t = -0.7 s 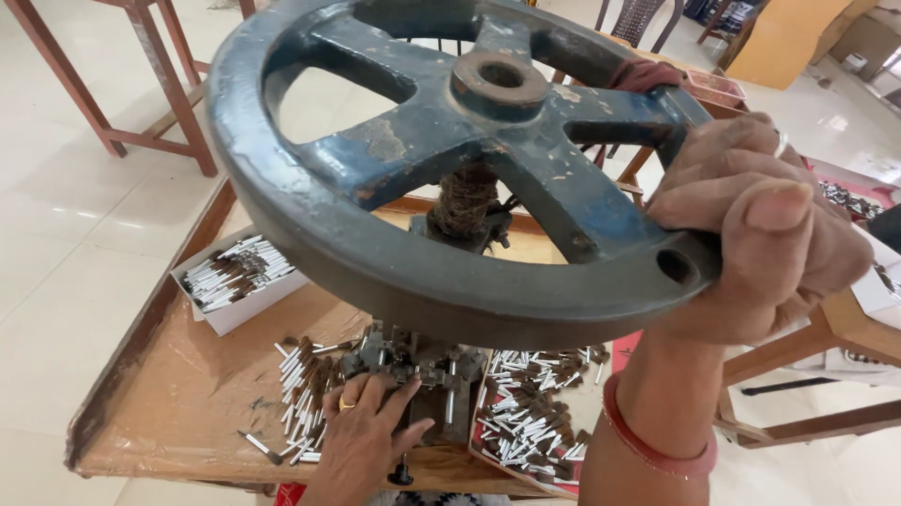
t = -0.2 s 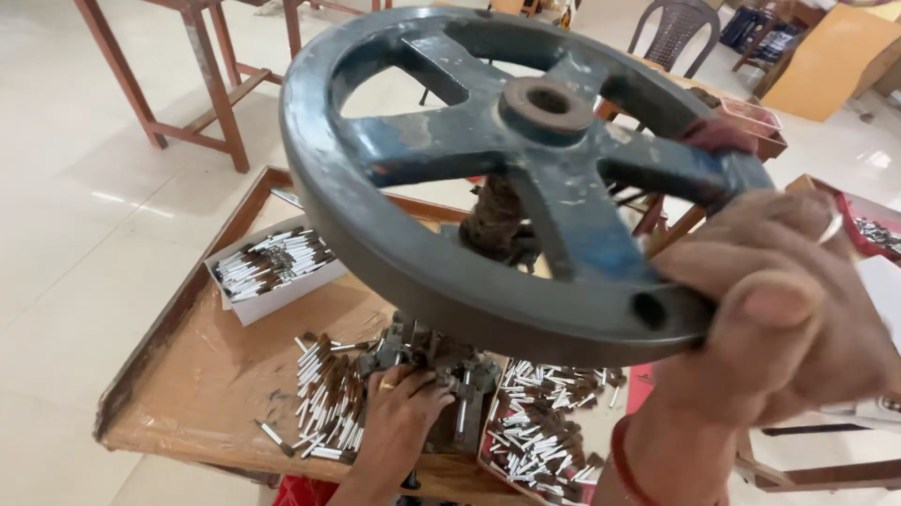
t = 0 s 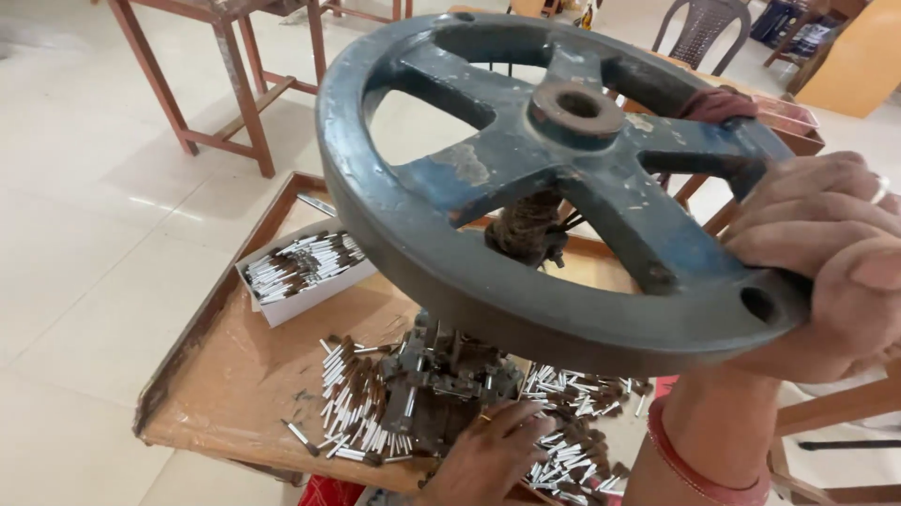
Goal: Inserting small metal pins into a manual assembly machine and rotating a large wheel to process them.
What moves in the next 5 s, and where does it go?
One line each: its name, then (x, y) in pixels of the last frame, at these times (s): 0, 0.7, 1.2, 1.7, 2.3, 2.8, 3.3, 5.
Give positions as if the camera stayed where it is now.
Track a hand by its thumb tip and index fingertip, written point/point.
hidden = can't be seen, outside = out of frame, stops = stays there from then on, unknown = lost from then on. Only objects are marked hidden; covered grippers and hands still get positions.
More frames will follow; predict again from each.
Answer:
small metal pin with bristles: hidden (375, 374) (447, 372) hidden hidden hidden hidden hidden
left hand: (529, 446)/(539, 425) (367, 386)/(368, 371) (473, 418)/(447, 373) (466, 424)/(452, 381) (499, 434)/(522, 406) (318, 372)/(311, 370) (448, 392)/(441, 380) (314, 362)/(322, 336)
right hand: (795, 276)/(739, 253) (847, 256)/(750, 244) (862, 262)/(763, 258) (833, 281)/(713, 277) (830, 255)/(753, 245) (743, 268)/(713, 265) (771, 267)/(792, 218) (737, 273)/(732, 245)

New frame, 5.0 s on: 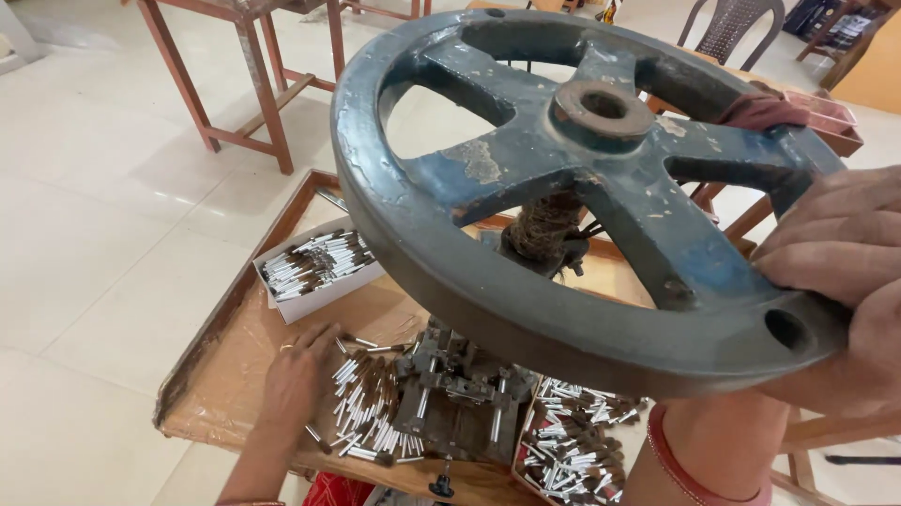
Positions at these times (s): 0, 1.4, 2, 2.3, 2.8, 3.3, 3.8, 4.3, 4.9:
large blue spoked handwheel: (591, 155) (613, 151) (621, 162) (598, 172) (586, 160) (600, 163) (598, 154) (607, 159) (589, 163)
small metal pin with bristles: hidden hidden hidden hidden hidden (328, 372) (395, 379) (469, 386) (465, 378)
left hand: (329, 359)/(337, 332) (488, 414)/(463, 370) (477, 429)/(465, 388) (477, 415)/(466, 385) (445, 405)/(430, 415) (335, 379)/(328, 369) (465, 395)/(456, 391) (478, 436)/(469, 382) (477, 420)/(481, 396)
right hand: (776, 285)/(768, 256) (889, 272)/(772, 251) (844, 289)/(729, 297) (559, 281)/(573, 288) (672, 289)/(761, 252) (780, 294)/(767, 258) (871, 280)/(779, 261) outside/(805, 260) (826, 317)/(721, 286)

